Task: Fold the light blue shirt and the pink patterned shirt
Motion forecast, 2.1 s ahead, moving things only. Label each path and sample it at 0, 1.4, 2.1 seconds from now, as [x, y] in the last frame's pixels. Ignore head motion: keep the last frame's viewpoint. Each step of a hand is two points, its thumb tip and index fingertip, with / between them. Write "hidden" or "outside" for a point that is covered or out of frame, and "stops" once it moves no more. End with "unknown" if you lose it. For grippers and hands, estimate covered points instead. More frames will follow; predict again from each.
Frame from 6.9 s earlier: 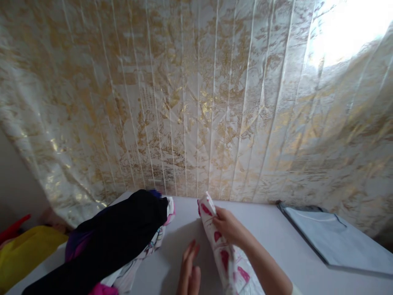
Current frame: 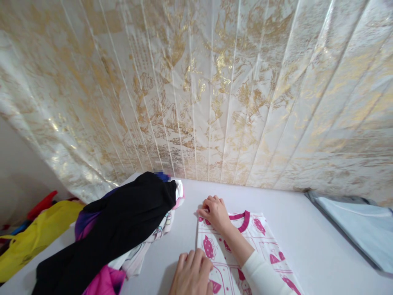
pink patterned white shirt: [241, 257] [239, 251] [235, 249]
left hand: [207, 276]/[210, 270] [224, 241]/[217, 216] [203, 206]/[205, 210]
right hand: [199, 210]/[202, 213] [262, 211]/[257, 211] [255, 214]/[249, 215]

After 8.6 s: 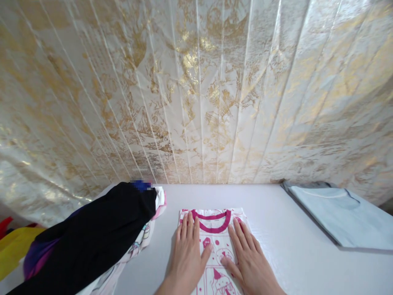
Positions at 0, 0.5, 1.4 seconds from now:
left hand: [208, 243]/[198, 218] [207, 243]/[203, 220] [233, 257]/[228, 226]
right hand: [224, 257]/[229, 228] [222, 236]/[224, 214] [234, 208]/[232, 212]

